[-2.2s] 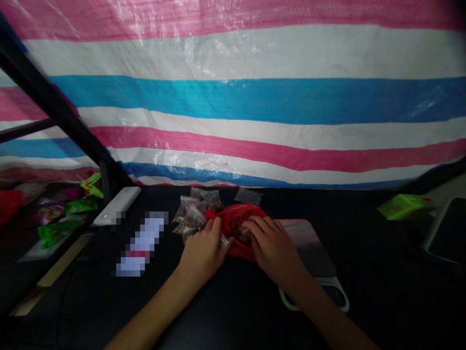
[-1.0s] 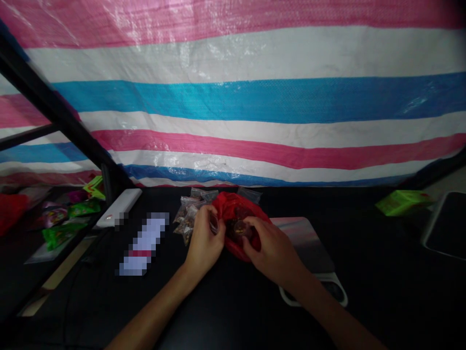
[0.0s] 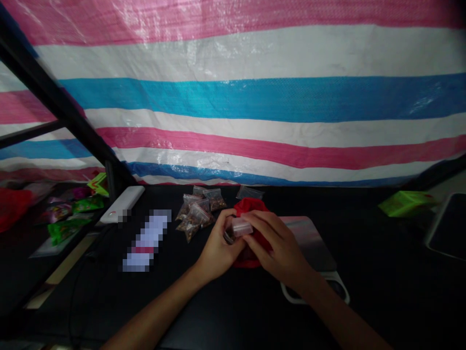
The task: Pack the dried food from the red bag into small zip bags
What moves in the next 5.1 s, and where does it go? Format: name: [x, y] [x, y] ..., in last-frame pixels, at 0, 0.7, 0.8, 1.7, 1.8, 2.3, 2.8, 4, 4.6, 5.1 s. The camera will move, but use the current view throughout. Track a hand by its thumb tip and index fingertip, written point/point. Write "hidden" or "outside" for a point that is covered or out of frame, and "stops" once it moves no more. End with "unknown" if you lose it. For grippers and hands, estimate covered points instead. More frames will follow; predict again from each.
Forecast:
red plastic bag: [250, 228] [242, 228] [242, 228] [244, 230] [244, 230] [242, 229] [246, 231] [245, 237] stops
small clear plastic cup: [242, 227] [243, 237] [243, 237] [244, 222] [239, 229] [248, 217] [248, 226] [242, 227] [240, 233] [238, 239]
small clear zip bag: [229, 236] [220, 238] [221, 238] [227, 231] [232, 237] [217, 222] [226, 228] [234, 239] [231, 237] [276, 220]
left hand: [248, 234]/[240, 215] [235, 225]/[228, 210] [236, 227]/[229, 211] [240, 229]/[227, 215] [245, 235]/[234, 218] [228, 219]/[218, 205] [235, 230]/[233, 212] [249, 242]/[242, 211] [237, 235]/[235, 216] [251, 253]/[251, 223]
right hand: [250, 234]/[242, 217] [249, 241]/[243, 235] [248, 242]/[243, 234] [250, 231]/[248, 219] [249, 235]/[240, 226] [253, 225]/[250, 214] [254, 231]/[247, 221] [257, 234]/[239, 217] [241, 247]/[235, 231] [289, 211]/[282, 205]

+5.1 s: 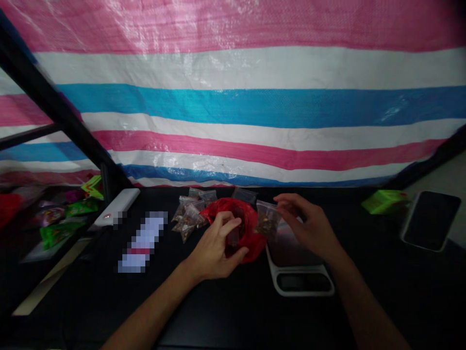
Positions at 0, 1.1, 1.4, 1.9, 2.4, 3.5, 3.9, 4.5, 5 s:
small clear plastic cup: [232, 236] [235, 250] stops
small clear zip bag: [267, 218] [286, 239] [286, 239] [268, 247] [241, 237] [249, 239] [247, 241] [245, 236] [244, 237]
left hand: [244, 250]/[243, 221] [233, 230]/[237, 233] [231, 229]/[235, 232] [253, 260]/[253, 235] [241, 238]/[245, 233] [240, 233]/[242, 233] [241, 233]/[241, 234] [239, 229]/[240, 229] [240, 228]/[242, 229]
right hand: [279, 209]/[273, 204] [286, 206]/[282, 207] [281, 213]/[278, 214] [272, 233]/[272, 235] [250, 227]/[252, 223] [255, 231]/[251, 225] [252, 231]/[249, 230] [253, 226]/[251, 219] [251, 224]/[252, 220]

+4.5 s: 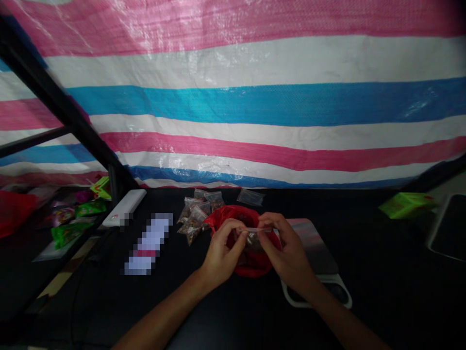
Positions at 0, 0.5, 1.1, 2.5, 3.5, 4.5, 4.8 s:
small clear zip bag: [253, 241] [252, 242] [253, 243] [251, 242] [200, 207] [194, 212] [194, 212]
small clear zip bag: [250, 197] [250, 197] [250, 197] [250, 197] [250, 197] [235, 216] [239, 225]
left hand: [247, 233]/[247, 234] [248, 232]/[249, 233] [250, 234]/[251, 232] [249, 229]/[248, 232] [194, 195]/[195, 196] [234, 217]/[235, 215] [245, 231]/[236, 238]
right hand: [261, 231]/[259, 223] [259, 229]/[260, 224] [257, 231]/[256, 222] [254, 231]/[256, 216] [269, 204]/[263, 204] [244, 233]/[240, 216] [250, 233]/[243, 218]

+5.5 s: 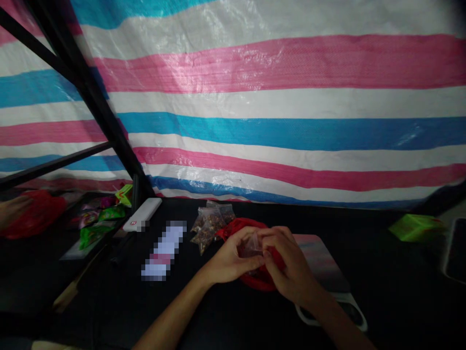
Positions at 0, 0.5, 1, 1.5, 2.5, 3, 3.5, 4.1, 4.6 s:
red plastic bag: [253, 254] [253, 254] [250, 245] [255, 245] [245, 255] [240, 252] [238, 249] [247, 255] [245, 258]
small clear plastic cup: [251, 265] [251, 265] [253, 260] [269, 245] [259, 252] hidden hidden [254, 256] [249, 260]
small clear zip bag: [252, 246] [232, 231] [241, 275] [233, 254] [219, 280] [217, 289] [210, 274] [211, 267] [209, 262]
left hand: [268, 260]/[268, 235] [242, 235]/[244, 232] [249, 277]/[245, 278] [246, 251]/[237, 246] [226, 275]/[217, 269] [238, 272]/[214, 283] [230, 268]/[213, 269] [227, 257]/[218, 251] [227, 254]/[222, 243]
right hand: [266, 250]/[264, 255] [265, 241]/[261, 236] [249, 261]/[245, 250] [267, 244]/[258, 233] [265, 255]/[249, 240] [263, 257]/[245, 243] [261, 257]/[239, 240] [255, 268]/[246, 248] [255, 267]/[244, 251]

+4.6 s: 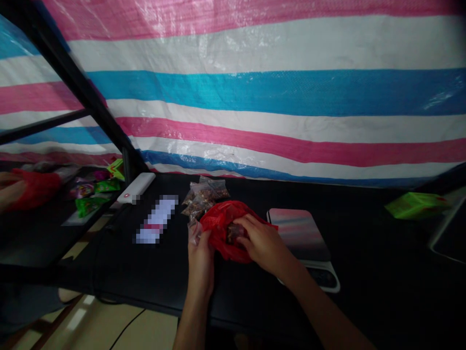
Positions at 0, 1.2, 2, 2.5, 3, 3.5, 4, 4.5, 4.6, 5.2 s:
small clear plastic cup: [236, 232] [235, 233] [230, 245] [237, 248] [235, 235] [241, 230] [237, 236] [238, 232] [240, 233] [238, 238]
small clear zip bag: [194, 233] [220, 239] [218, 252] [227, 254] [218, 248] [224, 248] [207, 249] [201, 243] [201, 245] [204, 253]
left hand: [213, 226]/[210, 216] [224, 242]/[227, 227] [234, 250]/[236, 240] [230, 257]/[238, 237] [226, 248]/[223, 238] [234, 243]/[226, 243] [222, 245]/[211, 237] [221, 238]/[210, 236] [219, 239]/[209, 238] [214, 242]/[206, 240]
right hand: [241, 239]/[232, 225] [236, 245]/[227, 229] [236, 253]/[229, 244] [243, 260]/[235, 249] [239, 243]/[236, 230] [247, 231]/[238, 222] [242, 244]/[238, 232] [241, 240]/[237, 229] [241, 239]/[238, 228] [238, 244]/[237, 234]

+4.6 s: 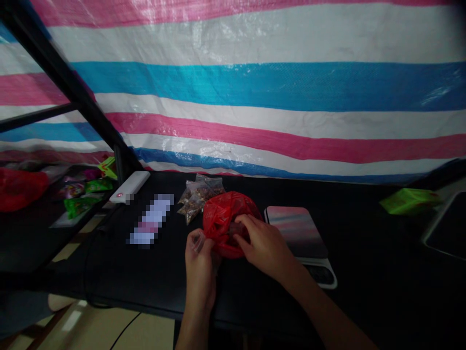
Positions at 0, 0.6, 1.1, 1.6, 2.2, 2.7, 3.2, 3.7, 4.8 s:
small clear plastic cup: [237, 230] [235, 235] [239, 226] [248, 223] [241, 226] [242, 227] [239, 227] [238, 228] [243, 214]
small clear zip bag: [197, 243] [201, 251] [198, 247] [211, 232] [203, 233] [197, 236] [200, 237] [210, 247] hidden
left hand: [216, 237]/[205, 236] [210, 240]/[202, 238] [217, 232]/[201, 233] [224, 231]/[217, 223] [218, 227]/[210, 219] [210, 225]/[204, 219] [213, 225]/[206, 219] [215, 226]/[213, 220] unknown
right hand: [238, 236]/[235, 225] [236, 241]/[234, 231] [243, 233]/[241, 225] [253, 229]/[249, 223] [242, 234]/[240, 226] [247, 232]/[241, 225] [242, 232]/[240, 226] [238, 234]/[235, 224] [248, 220]/[240, 210]

